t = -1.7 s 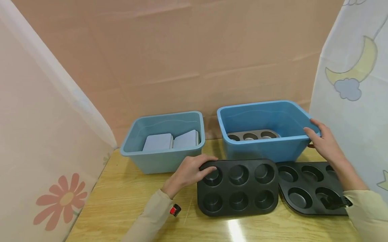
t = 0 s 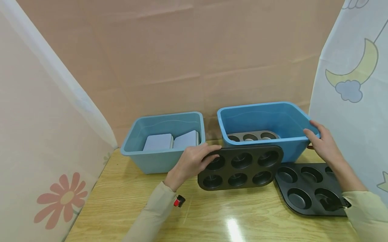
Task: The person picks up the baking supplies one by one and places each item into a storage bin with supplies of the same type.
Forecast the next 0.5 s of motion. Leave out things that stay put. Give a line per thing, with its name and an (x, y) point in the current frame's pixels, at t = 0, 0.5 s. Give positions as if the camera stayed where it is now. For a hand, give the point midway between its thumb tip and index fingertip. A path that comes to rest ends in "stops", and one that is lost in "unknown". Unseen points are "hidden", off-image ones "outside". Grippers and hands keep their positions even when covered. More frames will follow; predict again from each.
black six-cup muffin pan: (240, 169) (243, 159)
left hand: (222, 155) (222, 146)

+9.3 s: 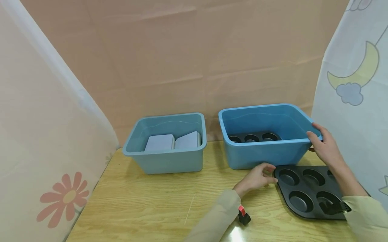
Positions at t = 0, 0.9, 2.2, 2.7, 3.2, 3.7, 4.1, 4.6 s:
black six-cup muffin pan: (319, 190) (319, 190) (265, 191) (257, 189) (252, 189) (248, 189) (251, 190) (252, 188)
left hand: (282, 176) (288, 180) (236, 183) (230, 173) (232, 163) (233, 158) (236, 160) (240, 160)

